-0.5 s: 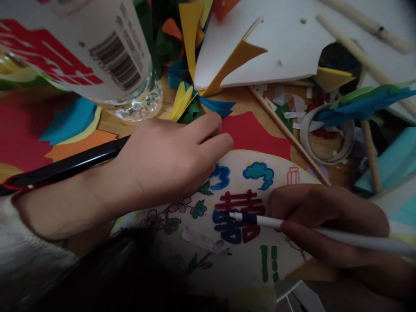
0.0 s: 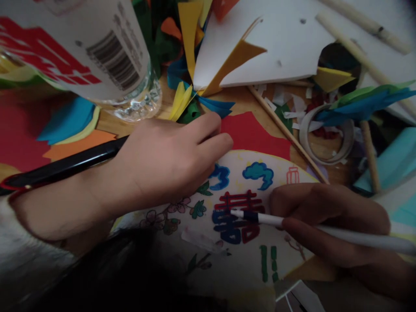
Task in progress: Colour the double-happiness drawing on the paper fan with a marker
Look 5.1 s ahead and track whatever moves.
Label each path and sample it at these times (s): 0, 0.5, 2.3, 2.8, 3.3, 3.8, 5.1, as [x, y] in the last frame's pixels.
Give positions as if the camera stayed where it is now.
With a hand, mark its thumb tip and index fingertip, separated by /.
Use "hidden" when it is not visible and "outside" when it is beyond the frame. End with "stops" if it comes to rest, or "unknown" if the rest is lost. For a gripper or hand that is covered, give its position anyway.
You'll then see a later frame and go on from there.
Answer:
white marker with dark blue tip: [322, 231] [319, 226] hidden [321, 227] [321, 226] [321, 225] [361, 134]
paper fan with red and blue double-happiness drawing and blossoms: [222, 227] [222, 227] [222, 227] [222, 227] [222, 227] [222, 227] [243, 250]
left hand: [209, 153]/[219, 145] [207, 151]/[219, 143] [210, 153]/[220, 144] [210, 153]/[218, 144] [209, 152]/[219, 143] [210, 152]/[219, 143] [253, 241]/[236, 237]
right hand: [279, 221]/[313, 239] [281, 210]/[311, 230] unknown

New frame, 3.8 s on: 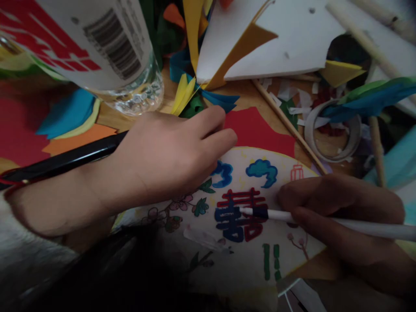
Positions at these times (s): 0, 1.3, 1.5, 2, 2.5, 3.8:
white marker with dark blue tip: [328, 223] [373, 129] [366, 114] [342, 126] [297, 167] [299, 175]
paper fan with red and blue double-happiness drawing and blossoms: [225, 225] [242, 233] [227, 225] [221, 207] [220, 213] [220, 213]
left hand: [212, 148]/[221, 139] [256, 238]/[239, 235] [235, 164]/[225, 149] [207, 270]/[198, 274] [202, 263]/[202, 268] [203, 279]/[198, 282]
right hand: [288, 209]/[318, 233] [290, 126]/[272, 119] [285, 104]/[264, 99] [257, 126]/[256, 133] [229, 165]/[260, 177] [232, 171]/[267, 183]

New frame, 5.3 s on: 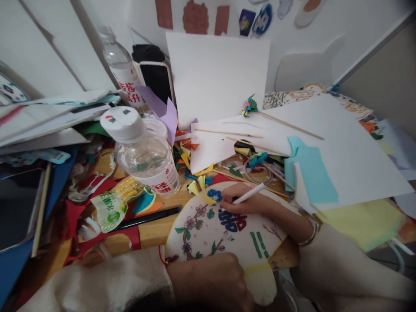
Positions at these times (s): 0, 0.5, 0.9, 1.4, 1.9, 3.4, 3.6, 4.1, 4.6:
white marker with dark blue tip: [245, 197] [245, 196] [245, 196] [245, 194] [245, 194] [246, 195] [246, 195] [254, 189] [249, 193]
right hand: [220, 205]/[237, 205] [222, 205]/[237, 204] [222, 204]/[238, 204] [223, 202]/[238, 202] [223, 203]/[238, 201] [225, 204]/[240, 203] [225, 203]/[239, 203] [226, 200]/[241, 201] [226, 199]/[243, 200]

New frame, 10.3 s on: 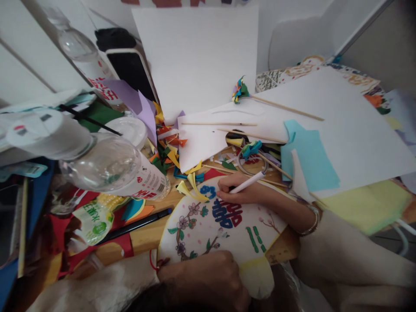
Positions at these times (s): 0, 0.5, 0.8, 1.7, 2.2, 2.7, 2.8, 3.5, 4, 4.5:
white marker with dark blue tip: [243, 185] [242, 185] [242, 183] [242, 183] [245, 177] [246, 195] [251, 190] [238, 179] [234, 174] [233, 176]
left hand: [237, 300]/[230, 297] [235, 301]/[230, 296] [235, 300]/[230, 297] [230, 291]/[230, 293] [229, 299]/[228, 301] [239, 293]/[241, 294] [239, 297]/[237, 297] [238, 298]/[232, 297] [241, 301]/[234, 297] [241, 296]/[234, 296]
right hand: [218, 195]/[233, 194] [218, 194]/[234, 193] [218, 193]/[234, 192] [219, 194]/[235, 192] [220, 189]/[235, 189] [221, 195]/[229, 191] [224, 191]/[227, 190] [222, 191]/[235, 186] [216, 181]/[232, 181] [216, 184]/[232, 184]

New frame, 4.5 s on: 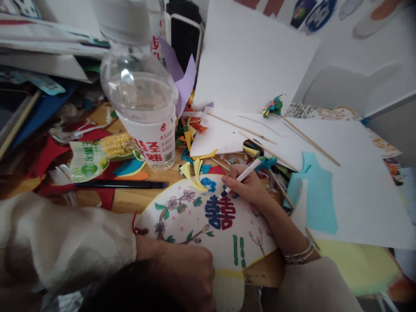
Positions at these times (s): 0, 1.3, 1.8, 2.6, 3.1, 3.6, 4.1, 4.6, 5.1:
white marker with dark blue tip: [241, 177] [240, 178] [240, 178] [236, 179] [236, 180] stops
right hand: [221, 178]/[235, 185] [220, 179]/[234, 186] [220, 180]/[235, 187] [219, 180]/[232, 185] [218, 180]/[233, 186] [218, 181]/[232, 187] [218, 181]/[229, 187] [217, 182]/[228, 187] [216, 184]/[226, 188]

